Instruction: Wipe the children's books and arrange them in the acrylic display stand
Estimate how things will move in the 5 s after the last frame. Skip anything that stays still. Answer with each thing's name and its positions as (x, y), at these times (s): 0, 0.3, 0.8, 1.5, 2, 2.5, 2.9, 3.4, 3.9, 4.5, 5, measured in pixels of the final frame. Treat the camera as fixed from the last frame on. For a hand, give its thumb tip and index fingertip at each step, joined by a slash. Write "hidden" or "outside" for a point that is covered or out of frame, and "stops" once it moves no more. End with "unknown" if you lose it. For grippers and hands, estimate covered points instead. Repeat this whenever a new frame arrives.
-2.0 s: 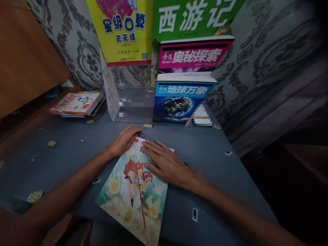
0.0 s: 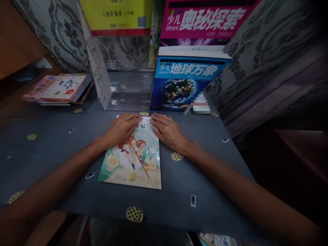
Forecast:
white and teal Journey to the West book: (134, 149) (133, 149) (133, 149) (133, 149) (133, 149) (134, 152) (119, 148) stops
left hand: (137, 125)/(144, 120) (137, 124)/(143, 120) (136, 125)/(143, 122) (135, 126)/(142, 122) (127, 125)/(129, 117) (129, 149)/(130, 135) (117, 134)/(119, 130) (152, 140)/(145, 136) (153, 138)/(144, 137) stops
right hand: (152, 126)/(146, 122) (155, 144)/(149, 137) (150, 189)/(139, 182) (116, 222)/(107, 190) (152, 152)/(143, 141) (156, 131)/(152, 117) (160, 129)/(153, 124) (164, 129)/(156, 123) (165, 129)/(157, 123) (166, 129)/(157, 122) (169, 128)/(160, 120)

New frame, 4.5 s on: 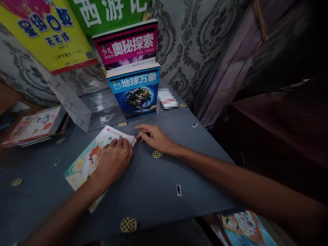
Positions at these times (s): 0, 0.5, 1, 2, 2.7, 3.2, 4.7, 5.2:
white and teal Journey to the West book: (99, 163) (99, 163) (99, 163) (98, 163) (90, 168) (89, 161) (85, 166) (83, 167)
left hand: (129, 145)/(124, 147) (128, 145)/(125, 146) (131, 146)/(126, 143) (130, 147)/(125, 144) (120, 143)/(115, 141) (115, 152)/(114, 141) (99, 190)/(111, 175) (98, 190)/(110, 174)
right hand: (140, 133)/(131, 130) (140, 132)/(132, 127) (139, 136)/(130, 134) (136, 139)/(128, 137) (123, 140)/(117, 141) (120, 138)/(113, 136) (113, 173)/(98, 173) (113, 176)/(98, 177)

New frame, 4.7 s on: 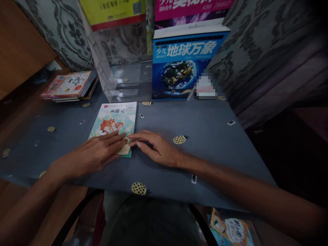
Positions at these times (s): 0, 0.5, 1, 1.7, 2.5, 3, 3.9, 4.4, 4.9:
left hand: (120, 154)/(130, 145) (119, 153)/(130, 144) (119, 154)/(129, 144) (121, 155)/(127, 145) (115, 141)/(123, 134) (108, 129)/(112, 121) (104, 119)/(104, 111) (100, 119)/(97, 105) (100, 117)/(100, 106)
right hand: (136, 142)/(123, 138) (137, 145)/(123, 141) (136, 148)/(122, 145) (133, 163)/(125, 162) (125, 149)/(120, 145) (122, 126)/(124, 112) (119, 149)/(118, 127) (102, 119)/(103, 108) (126, 117)/(127, 106)

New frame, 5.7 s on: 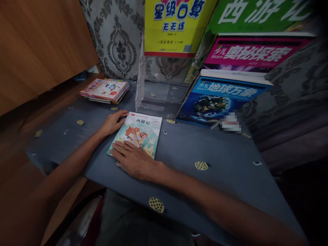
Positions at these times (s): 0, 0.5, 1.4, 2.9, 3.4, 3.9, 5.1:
white and teal Journey to the West book: (137, 135) (136, 138) (136, 141) (153, 124) (154, 124) (155, 121) (149, 113)
left hand: (125, 119)/(129, 113) (125, 119)/(129, 112) (130, 118)/(129, 117) (121, 88)/(139, 101) (119, 88)/(134, 109) unknown
right hand: (115, 164)/(110, 154) (141, 143)/(140, 132) (149, 135)/(155, 123) (169, 136)/(168, 125) (167, 138)/(164, 129) (175, 132)/(169, 122) (183, 97)/(183, 107)

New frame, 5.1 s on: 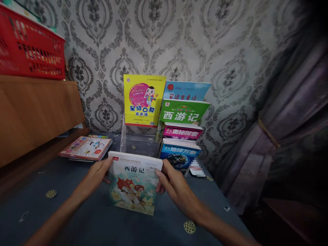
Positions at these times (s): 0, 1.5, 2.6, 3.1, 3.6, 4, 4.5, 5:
white and teal Journey to the West book: (134, 183) (132, 180) (146, 106) (144, 113) (142, 117) (142, 117) (140, 120) (140, 121)
left hand: (114, 156)/(120, 167) (120, 168)/(112, 179) (129, 98)/(129, 96) (128, 105)/(129, 103) (128, 108)/(129, 110) (128, 108)/(128, 111) stops
right hand: (155, 170)/(157, 176) (153, 178)/(153, 177) (164, 109)/(165, 96) (159, 113)/(160, 107) (158, 118)/(157, 114) (157, 116)/(157, 114) (157, 117)/(153, 109) (161, 121)/(159, 102)

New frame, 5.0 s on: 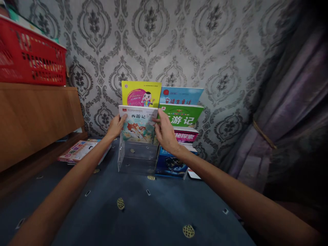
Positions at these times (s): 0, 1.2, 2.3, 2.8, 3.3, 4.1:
right hand: (157, 124)/(155, 107) (154, 136)/(146, 128) (153, 143)/(146, 136) (150, 154)/(141, 148) (148, 151)/(141, 145) (140, 137)/(138, 131)

